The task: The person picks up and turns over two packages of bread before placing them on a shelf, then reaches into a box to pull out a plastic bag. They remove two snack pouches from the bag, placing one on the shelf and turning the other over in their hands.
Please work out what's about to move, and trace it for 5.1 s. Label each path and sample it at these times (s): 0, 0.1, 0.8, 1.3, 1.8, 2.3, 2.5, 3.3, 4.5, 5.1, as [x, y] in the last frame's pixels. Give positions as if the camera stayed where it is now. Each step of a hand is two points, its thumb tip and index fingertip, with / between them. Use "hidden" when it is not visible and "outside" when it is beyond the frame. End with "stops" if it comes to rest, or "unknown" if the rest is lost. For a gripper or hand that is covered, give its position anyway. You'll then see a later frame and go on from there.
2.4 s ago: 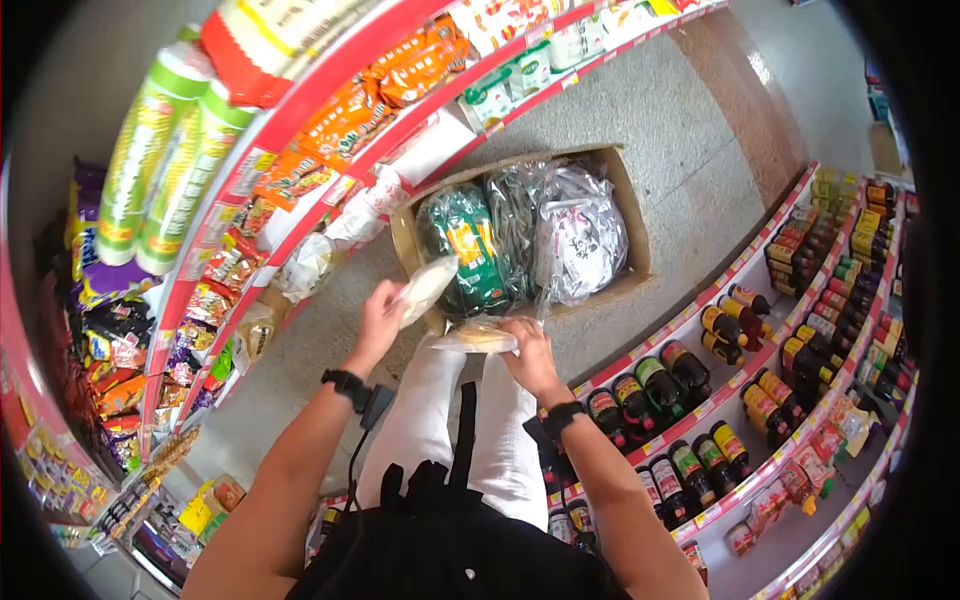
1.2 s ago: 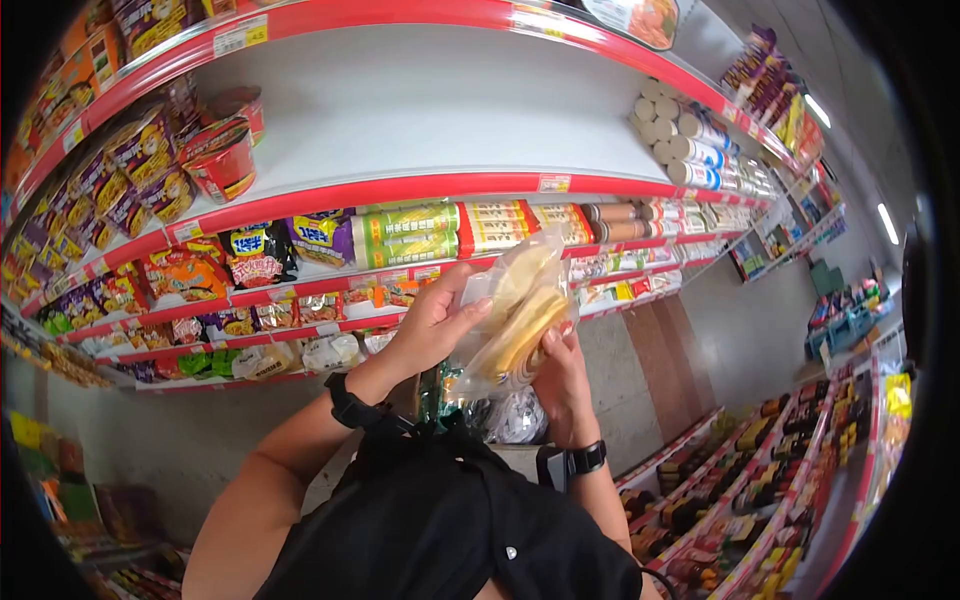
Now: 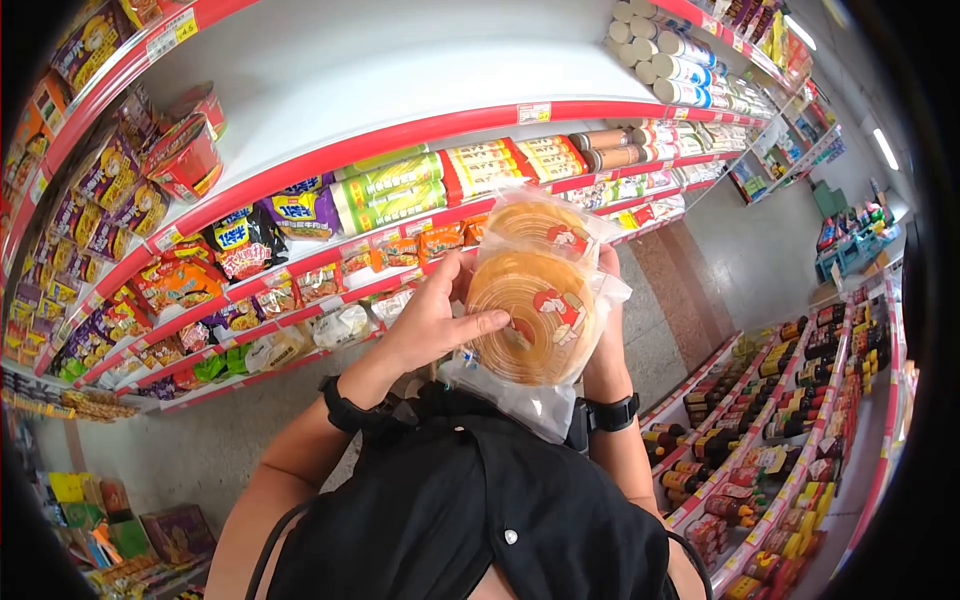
round bread in clear wrapper: [540, 231] [543, 234] [456, 258] [481, 232] [489, 244] [450, 265] [455, 264] [490, 239] hidden hidden
round bread in clear wrapper: [530, 318] [528, 323] [600, 247] [488, 285] [491, 302] [518, 299] [555, 289] [518, 277] [267, 75] [263, 78]
left hand: [504, 317]/[494, 269] [503, 320]/[498, 276] [412, 249]/[422, 231] [462, 276]/[447, 226] [459, 294]/[445, 220] [442, 272]/[446, 241] [414, 258]/[414, 224] [464, 263]/[462, 239] [269, 51]/[273, 33] [255, 51]/[260, 33]
right hand: [570, 261]/[579, 238] [572, 262]/[582, 237] [638, 256]/[640, 220] [515, 274]/[536, 231] [521, 300]/[513, 257] [555, 282]/[525, 274] [596, 282]/[571, 268] [547, 267]/[547, 231] [568, 329]/[568, 325] [530, 296]/[528, 292]

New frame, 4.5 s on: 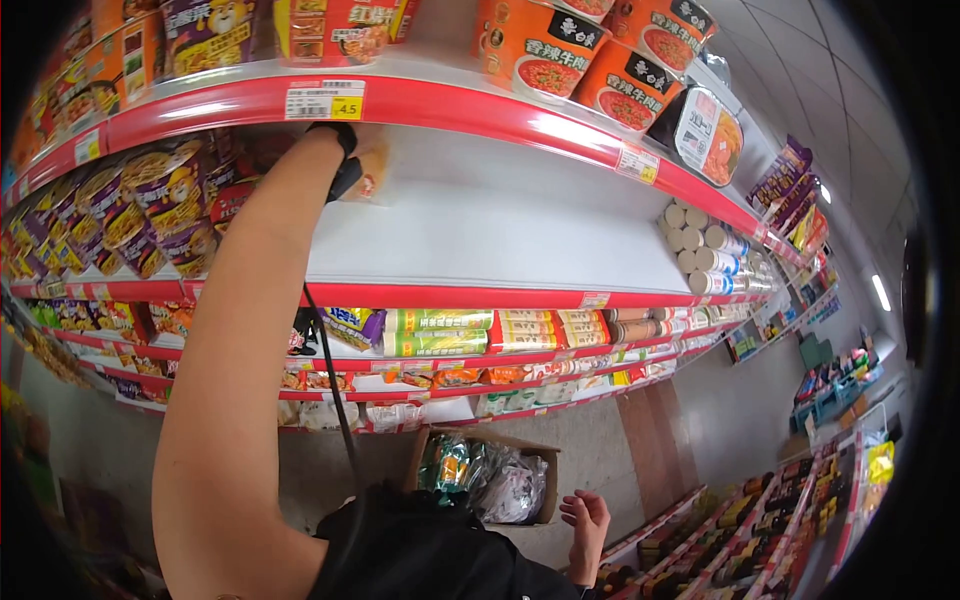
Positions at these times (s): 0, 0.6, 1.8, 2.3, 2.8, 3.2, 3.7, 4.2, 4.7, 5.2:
clear plastic bag of snack pouches: [511, 487] [511, 487] [511, 487] [514, 492] [513, 490] [533, 478] [502, 466] [508, 480] [547, 485] [587, 482]
left hand: [383, 148]/[392, 127] [367, 138]/[379, 119] [426, 492]/[420, 487] [426, 519]/[423, 514] [426, 513]/[422, 508] [441, 500]/[438, 494] [520, 465]/[512, 463] [529, 471]/[517, 476] [534, 417]/[527, 434] [493, 388]/[491, 393]
right hand: [580, 498]/[578, 494] [559, 471]/[556, 466] [509, 510]/[508, 508] [521, 508]/[528, 494] [513, 508]/[513, 511] [539, 492]/[538, 494] [522, 484]/[517, 486] [581, 487]/[587, 475] [636, 460]/[626, 465] [703, 449]/[692, 454]

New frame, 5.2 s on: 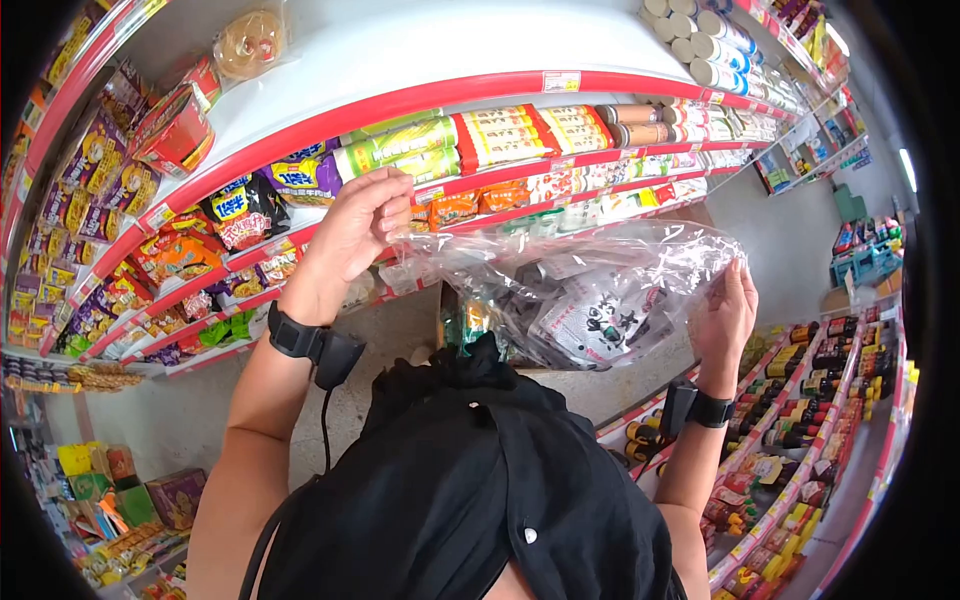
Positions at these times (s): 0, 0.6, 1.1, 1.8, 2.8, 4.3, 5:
clear plastic bag of snack pouches: [593, 304] [628, 299] [618, 297] [572, 297] [563, 314] [596, 333] [594, 330]
left hand: [405, 182]/[404, 190] [451, 237]/[457, 219] [468, 205]/[465, 248] [522, 124]/[492, 191] [592, 312]/[586, 243] [502, 356]/[503, 354] [559, 371]/[554, 369]
right hand: [738, 258]/[723, 265] [774, 265]/[764, 255] [769, 286]/[762, 275] [726, 292]/[713, 291] [613, 246]/[611, 262] [776, 241]/[773, 260] [689, 233]/[684, 251]

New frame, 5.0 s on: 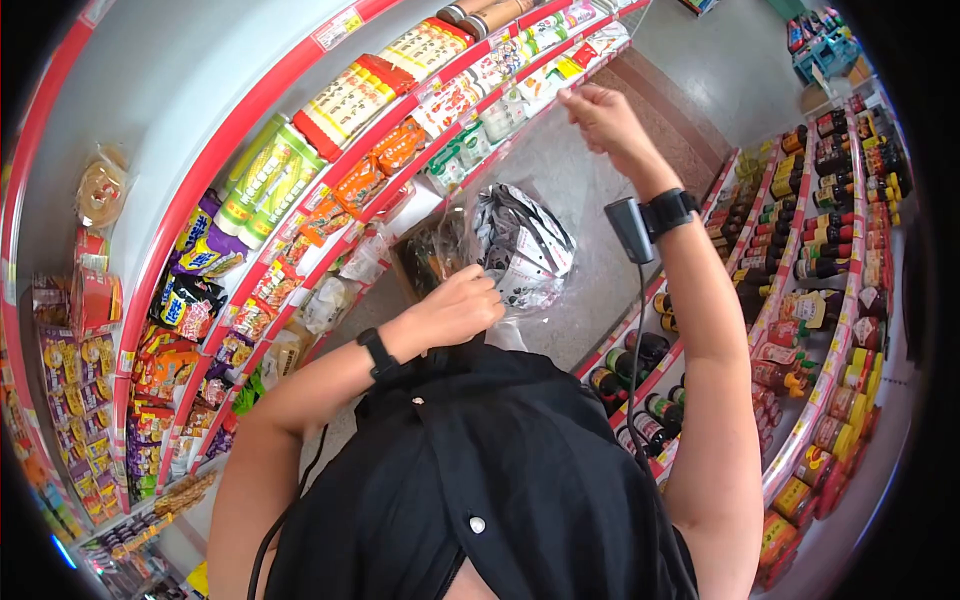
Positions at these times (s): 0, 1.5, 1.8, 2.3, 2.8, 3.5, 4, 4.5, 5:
white snack pouch with black lettering: hidden hidden [506, 247] [461, 224] [325, 207] [228, 232] [226, 246] [231, 231] [205, 228]
white snack pouch with black lettering: hidden hidden hidden hidden hidden [182, 156] [337, 81] [288, 107] [281, 148]
left hand: [489, 315]/[482, 316] [467, 300]/[468, 284] [429, 311]/[429, 296] [381, 258]/[375, 227] [284, 242]/[286, 232] [217, 283]/[199, 262] [221, 265]/[225, 237] [229, 252]/[233, 228] [198, 272]/[238, 274]
right hand: [562, 91]/[569, 115] [512, 243]/[520, 212] [514, 240]/[516, 239] [491, 208]/[484, 207] [347, 119]/[337, 109] [271, 240]/[260, 220] [366, 125]/[365, 106] [326, 175]/[326, 129] [308, 191]/[304, 153]

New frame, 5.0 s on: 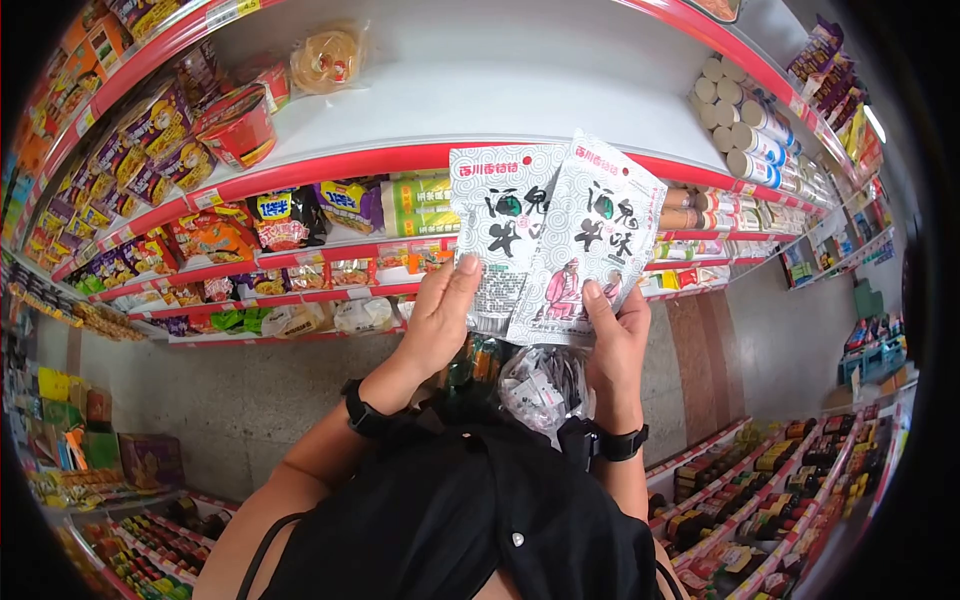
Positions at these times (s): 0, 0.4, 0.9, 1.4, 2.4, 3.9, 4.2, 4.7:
white snack pouch with black lettering: [501, 232] [511, 250] [478, 225] [478, 232] hidden hidden hidden hidden
white snack pouch with black lettering: [590, 244] [628, 245] [564, 250] [549, 251] [511, 283] [443, 290] [461, 305] [626, 387]
left hand: [468, 253]/[486, 283] [462, 262]/[480, 289] [473, 273]/[495, 280] [522, 330]/[513, 267] [485, 265]/[498, 249] [409, 244]/[428, 239] [432, 266]/[447, 255] [621, 400]/[611, 372]
right hand: [590, 288]/[593, 259] [617, 291]/[622, 263] [567, 308]/[576, 275] [553, 297]/[572, 255] [512, 319]/[537, 267] [447, 330]/[468, 287] [465, 344]/[485, 306] [633, 420]/[639, 378]

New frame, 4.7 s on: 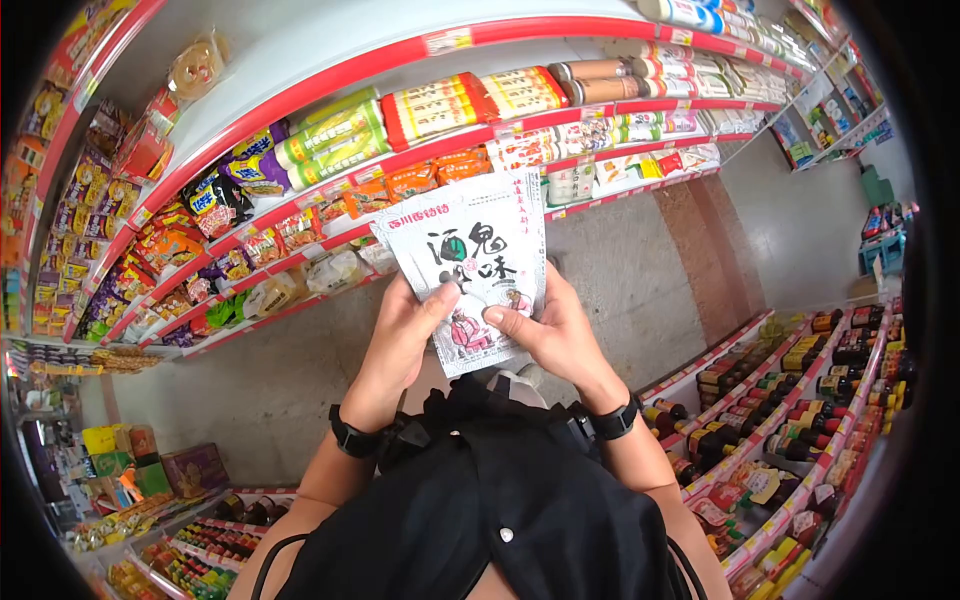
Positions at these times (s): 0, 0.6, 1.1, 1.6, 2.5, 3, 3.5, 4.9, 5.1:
white snack pouch with black lettering: [470, 270] [582, 273] [486, 213] outside outside outside outside outside outside
left hand: [452, 287]/[451, 255] [553, 328]/[548, 286] [485, 263]/[475, 218] [488, 200]/[483, 186] [585, 244]/[573, 236] [552, 272]/[540, 258] [521, 300]/[511, 289] [535, 299]/[522, 290] [527, 328]/[518, 320]
right hand: [490, 314]/[498, 258] [580, 307]/[579, 252] [500, 222]/[501, 199] outside outside outside outside outside [560, 10]/outside

